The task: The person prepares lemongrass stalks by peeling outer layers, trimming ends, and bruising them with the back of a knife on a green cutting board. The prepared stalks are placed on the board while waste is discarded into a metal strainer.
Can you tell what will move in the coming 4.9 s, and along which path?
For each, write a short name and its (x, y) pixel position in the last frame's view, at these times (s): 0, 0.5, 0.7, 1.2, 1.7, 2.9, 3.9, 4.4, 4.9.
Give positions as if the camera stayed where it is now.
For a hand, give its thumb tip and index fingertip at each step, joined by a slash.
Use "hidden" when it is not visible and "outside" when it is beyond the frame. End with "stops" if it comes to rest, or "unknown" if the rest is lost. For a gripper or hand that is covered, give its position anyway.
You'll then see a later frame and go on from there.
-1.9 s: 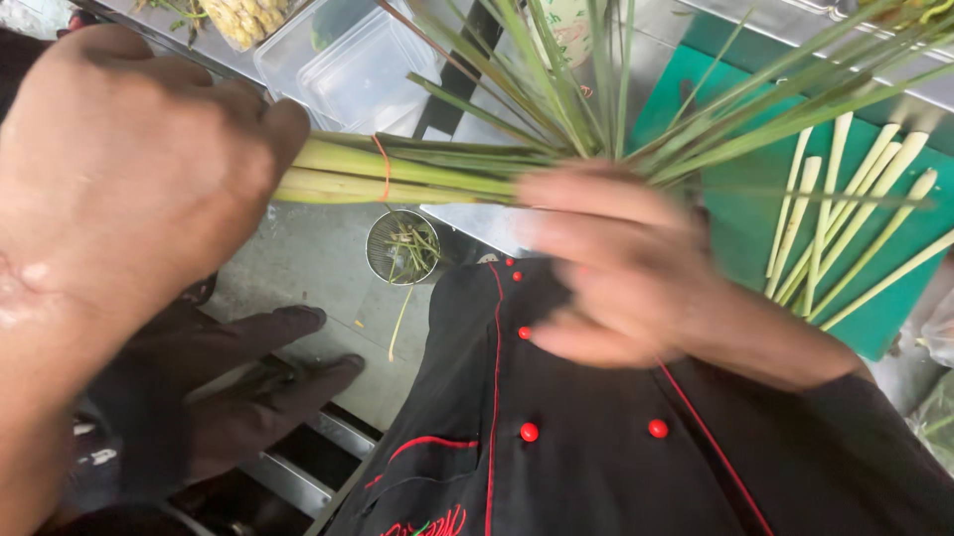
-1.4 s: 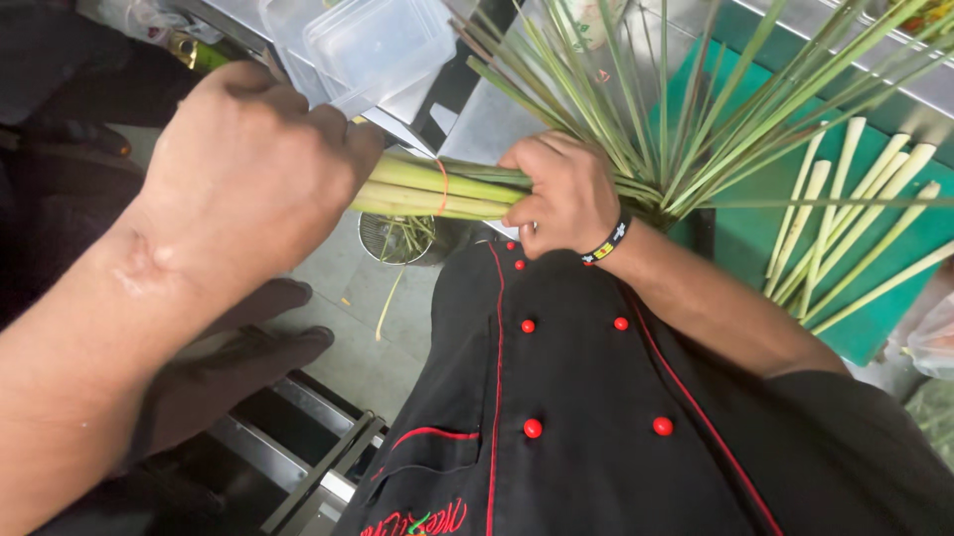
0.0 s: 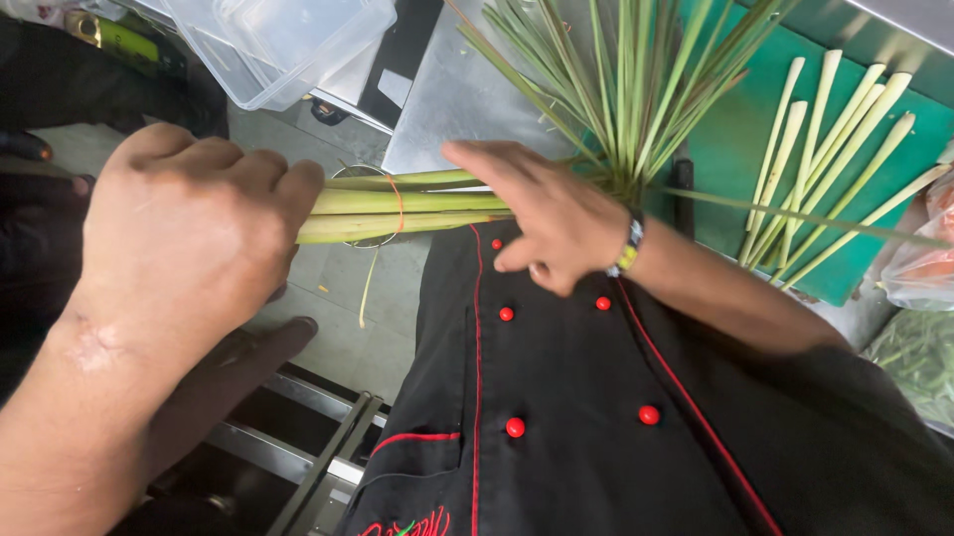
lemongrass stalk bundle with rubber band: (432, 204) (500, 150) (538, 136) (598, 146) (575, 155) (557, 157) (573, 156) (582, 144) (579, 158)
black-handled knife: (683, 171) (683, 171) (683, 171) (774, 152) (825, 216) (677, 126) (683, 110) (671, 93) (707, 131)
left hand: (266, 208)/(278, 195) (394, 170)/(397, 139) (493, 191)/(490, 117) (617, 163)/(610, 127) (596, 174)/(588, 118) (605, 158)/(613, 128) (611, 167)/(621, 137) (622, 168)/(632, 135) (621, 169)/(625, 137)
right hand: (531, 256)/(480, 164) (627, 171)/(605, 133) (639, 136)/(624, 96) (698, 230)/(705, 217) (706, 323)/(713, 312) (638, 231)/(657, 205) (645, 235)/(655, 225) (621, 227)/(633, 217) (642, 237)/(663, 206)

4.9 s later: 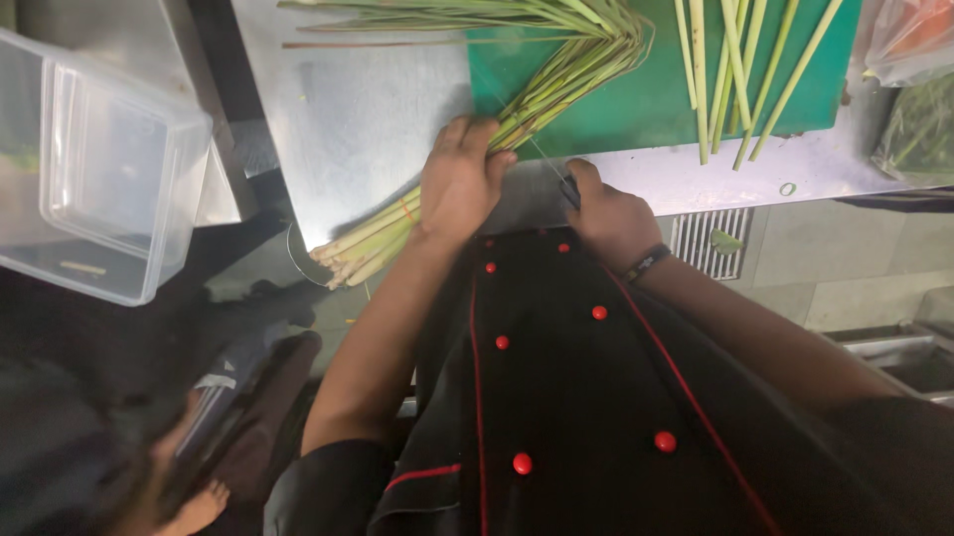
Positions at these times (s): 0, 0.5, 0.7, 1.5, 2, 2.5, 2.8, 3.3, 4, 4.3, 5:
lemongrass stalk bundle with rubber band: (459, 171) (456, 170) (459, 171) (449, 162) (452, 169) (453, 166) (454, 170) (447, 167) (449, 168) (434, 180) (453, 198)
black-handled knife: (537, 149) (521, 144) (521, 138) (509, 131) (497, 109) (521, 137) (519, 131) (544, 168) (552, 154) (536, 166) (524, 172)
left hand: (508, 157)/(493, 123) (502, 148)/(492, 116) (501, 150)/(493, 116) (494, 150)/(485, 114) (496, 147)/(488, 111) (494, 144)/(485, 113) (495, 148)/(487, 119) (492, 146)/(479, 122) (495, 139)/(486, 114) (487, 159)/(450, 121) (482, 162)/(461, 177)
right hand: (571, 208)/(577, 163) (590, 209)/(586, 184) (590, 201)/(591, 181) (578, 194)/(581, 176) (564, 182)/(570, 168) (580, 201)/(586, 182) (573, 192)/(577, 178) (598, 215)/(602, 200) (576, 194)/(581, 183) (590, 191)/(592, 178) (581, 203)/(585, 189)

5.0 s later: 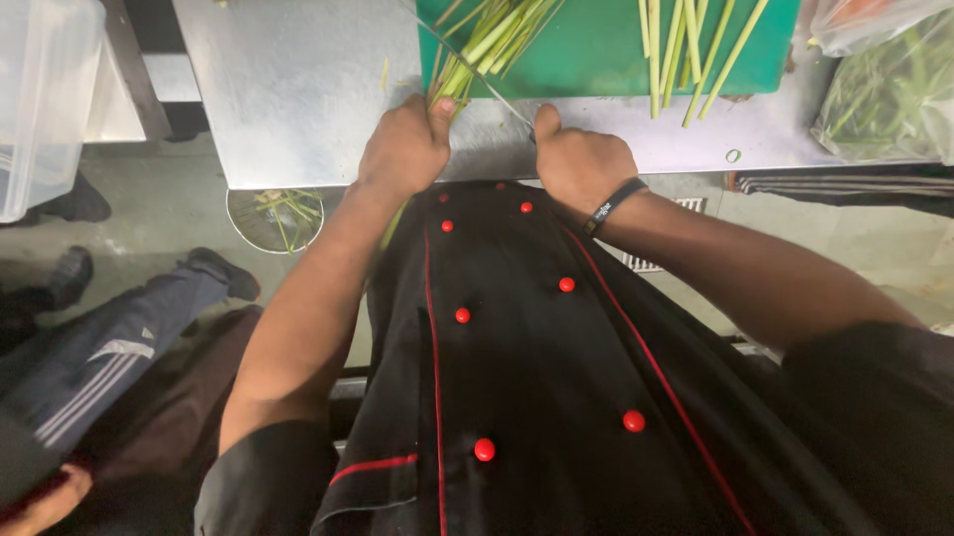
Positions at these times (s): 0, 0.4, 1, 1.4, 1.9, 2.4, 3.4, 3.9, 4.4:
lemongrass stalk bundle with rubber band: (417, 141) (413, 144) (430, 150) (427, 151) (432, 160) (281, 125) hidden hidden (372, 275)
black-handled knife: (484, 83) (471, 71) (490, 88) (503, 93) (481, 84) (511, 51) outside stops
bunch of green lemongrass leaf tops: hidden hidden hidden hidden hidden outside outside outside (635, 126)
left hand: (447, 99)/(427, 119) (445, 93)/(428, 113) (461, 111)/(433, 123) (467, 131)/(458, 132) (467, 140)/(459, 143) (354, 91)/(314, 76) outside (827, 27)/outside (692, 205)/(682, 132)
right hand: (555, 148)/(559, 132) (528, 125)/(532, 117) (551, 144)/(554, 131) (563, 159)/(570, 144) (516, 135)/(525, 125) (547, 169)/(548, 149) (769, 140)/(787, 116) (817, 88)/(859, 90) (810, 203)/(897, 8)

